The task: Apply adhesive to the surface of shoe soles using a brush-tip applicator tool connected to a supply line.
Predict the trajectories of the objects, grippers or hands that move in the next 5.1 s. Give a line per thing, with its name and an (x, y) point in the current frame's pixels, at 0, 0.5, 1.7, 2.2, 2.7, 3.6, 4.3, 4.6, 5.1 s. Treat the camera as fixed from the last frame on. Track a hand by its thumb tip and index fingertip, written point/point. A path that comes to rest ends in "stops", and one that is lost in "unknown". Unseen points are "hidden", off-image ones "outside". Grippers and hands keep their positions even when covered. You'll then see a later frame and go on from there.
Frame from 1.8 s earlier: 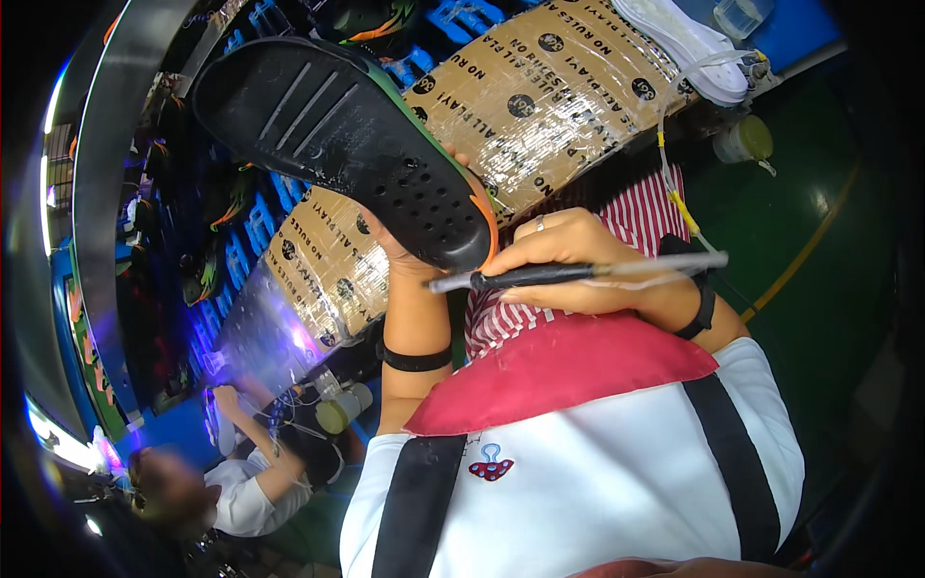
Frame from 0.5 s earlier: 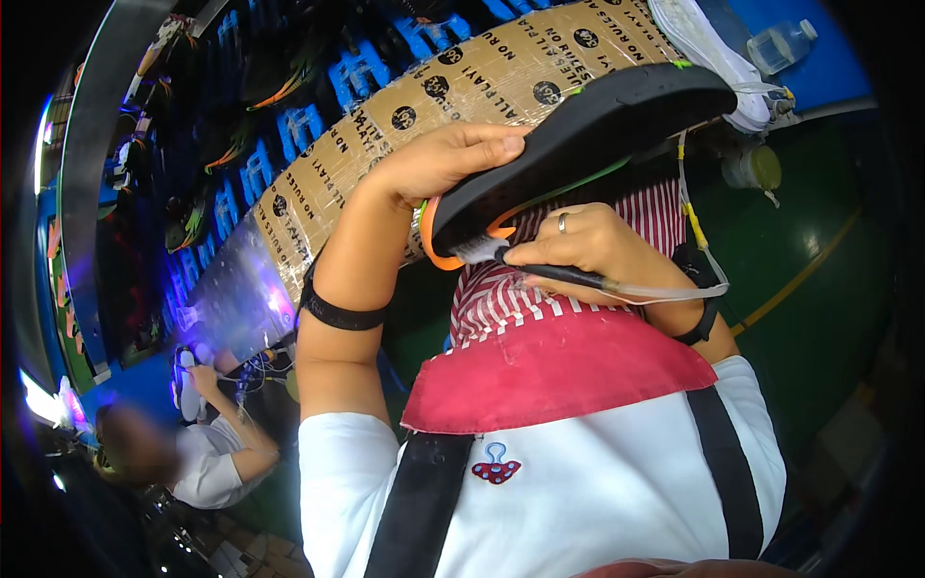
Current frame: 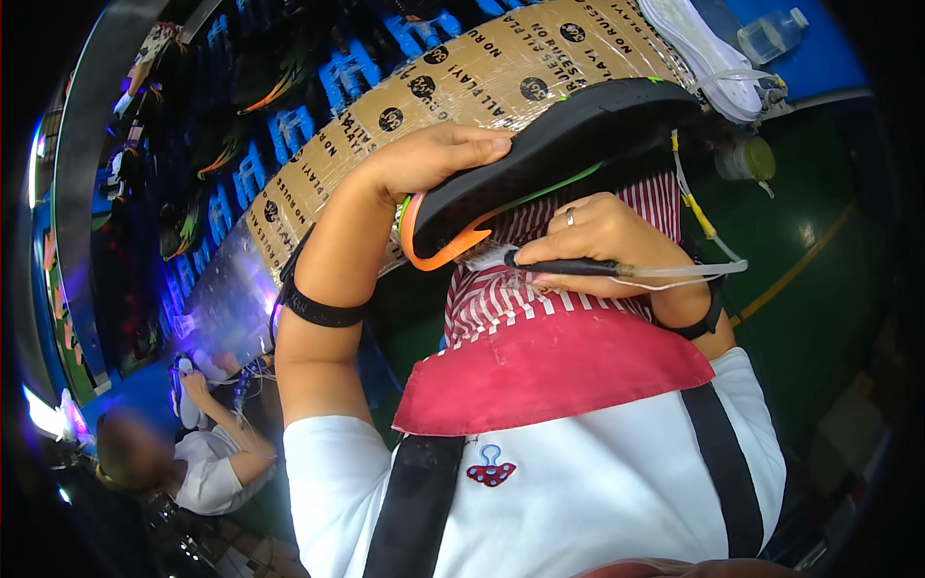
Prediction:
brush applicator with supply tube: (561, 266) (620, 180) (535, 116) (517, 153) (540, 150) (522, 180) (522, 230) (532, 259) (536, 280)
black sole with orange and green trim: (549, 156) (360, 65) (504, 156) (501, 143) (479, 162) (440, 119) (381, 97) (365, 95) (465, 91)
left hand: (507, 146)/(520, 150) (357, 113)/(397, 81) (428, 191)/(539, 165) (423, 191)/(535, 159) (420, 195)/(530, 159) (395, 188)/(473, 123) (383, 135)/(433, 90) (330, 154)/(425, 93) (333, 144)/(414, 98)
right hand: (540, 275)/(527, 255) (598, 196)/(592, 164) (512, 106)/(521, 84) (496, 147)/(505, 130) (510, 149)/(522, 132) (488, 192)/(491, 160) (494, 259)/(483, 223) (505, 286)/(487, 251) (518, 298)/(498, 270)

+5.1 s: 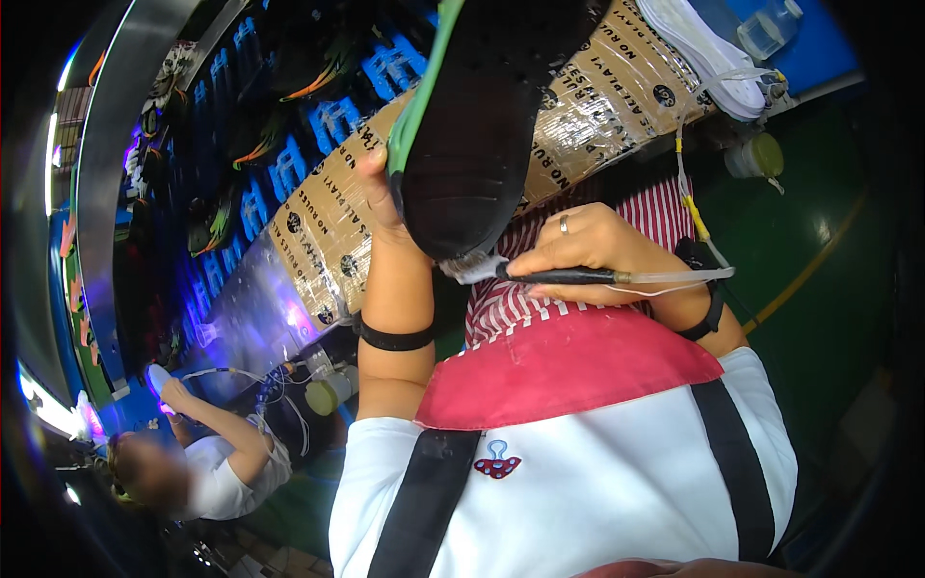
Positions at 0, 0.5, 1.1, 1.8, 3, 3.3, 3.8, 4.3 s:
brush applicator with supply tube: (558, 275) (562, 279) (558, 280) (566, 276) (588, 180) (638, 153) (652, 150) (652, 155)
black sole with orange and green trim: (484, 101) (548, 163) (525, 196) (491, 188) (475, 151) (459, 154) hidden hidden
left hand: (363, 150)/(437, 109) (461, 129)/(500, 136) (485, 140)/(505, 163) (437, 133)/(464, 151) (398, 153)/(462, 133) (371, 203)/(443, 164) unknown
right hand: (541, 293)/(522, 266) (542, 300)/(522, 278) (545, 291)/(531, 278) (548, 281)/(532, 265) (556, 183)/(559, 158) (610, 150)/(611, 132) (631, 149)/(628, 131) (634, 157)/(630, 143)

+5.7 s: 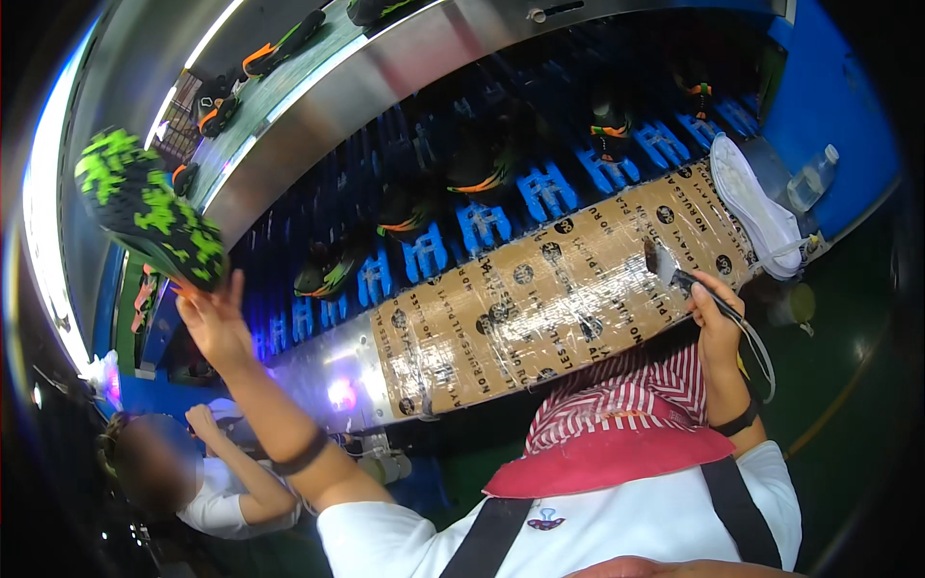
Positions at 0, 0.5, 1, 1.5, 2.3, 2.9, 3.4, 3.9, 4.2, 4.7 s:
brush applicator with supply tube: (702, 290) (737, 302) (703, 306) (703, 306) (688, 318) (657, 332) (636, 348) (638, 338) (634, 359) (626, 360)
black sole with orange and green trim: (152, 211) (560, 300) (561, 308) (589, 298) (609, 305) (599, 316) (589, 313) (588, 310) (574, 302) (558, 286)
left hand: (195, 292)/(194, 278) (514, 363)/(504, 364) (511, 354)/(511, 335) (558, 317)/(599, 312) (588, 319)/(627, 320) (579, 328)/(615, 317) (574, 330)/(606, 321) (569, 325)/(602, 317) (556, 323)/(594, 319) (541, 313)/(580, 300)
right hand: (695, 288)/(691, 275) (729, 295)/(725, 282) (697, 302)/(688, 288) (701, 302)/(692, 287) (685, 318)/(677, 296) (637, 331)/(643, 312) (618, 350)/(623, 331) (625, 337)/(631, 316) (618, 356)/(621, 337) (614, 358)/(617, 339)

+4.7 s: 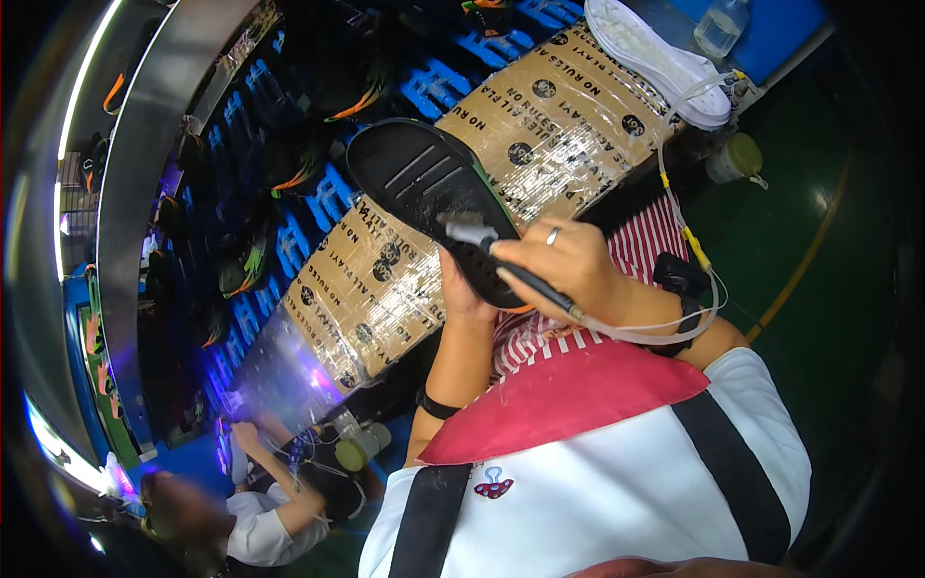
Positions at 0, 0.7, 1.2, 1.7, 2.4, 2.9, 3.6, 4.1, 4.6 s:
brush applicator with supply tube: (529, 275) (529, 293) (541, 295) (550, 310) (544, 315) (571, 276) (573, 220) (532, 198) (520, 215)
black sole with orange and green trim: (441, 207) (384, 208) (381, 204) (488, 180) (540, 218) (419, 177) (463, 236) (508, 242) (503, 245)
left hand: (431, 242)/(474, 213) (382, 247)/(430, 198) (367, 254)/(436, 200) (426, 217)/(459, 203) (484, 217)/(503, 218) (401, 207)/(430, 193) (420, 261)/(477, 225) (462, 268)/(507, 239) (455, 267)/(502, 234)
right hand: (516, 276)/(508, 253) (514, 311)/(498, 284) (523, 323)/(507, 298) (534, 327)/(514, 307) (534, 320)/(518, 306) (553, 301)/(538, 281) (544, 225)/(537, 208) (512, 193)/(517, 176) (503, 211)/(514, 201)

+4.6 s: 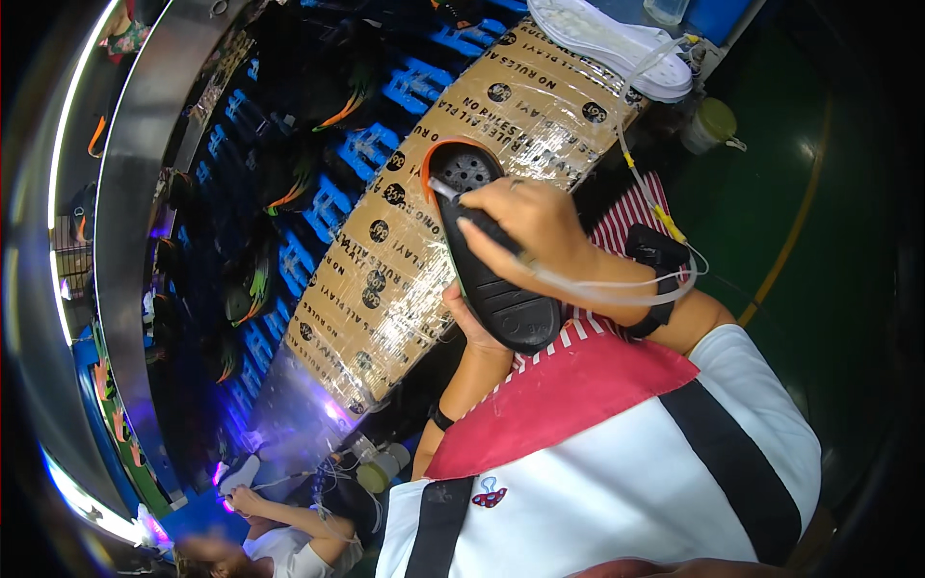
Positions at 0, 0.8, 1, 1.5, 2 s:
brush applicator with supply tube: (488, 225) (488, 261) (485, 300) (487, 310) (512, 336)
black sole with orange and green trim: (486, 253) (445, 244) (422, 236) (378, 242) (350, 249)
left hand: (442, 281)/(483, 242) (412, 287)/(455, 238) (398, 283)/(444, 224) (364, 299)/(393, 220) (327, 306)/(374, 224)
right hand: (472, 225)/(480, 213) (468, 278)/(465, 255) (466, 317)/(450, 293) (471, 333)/(451, 306) (498, 361)/(475, 339)

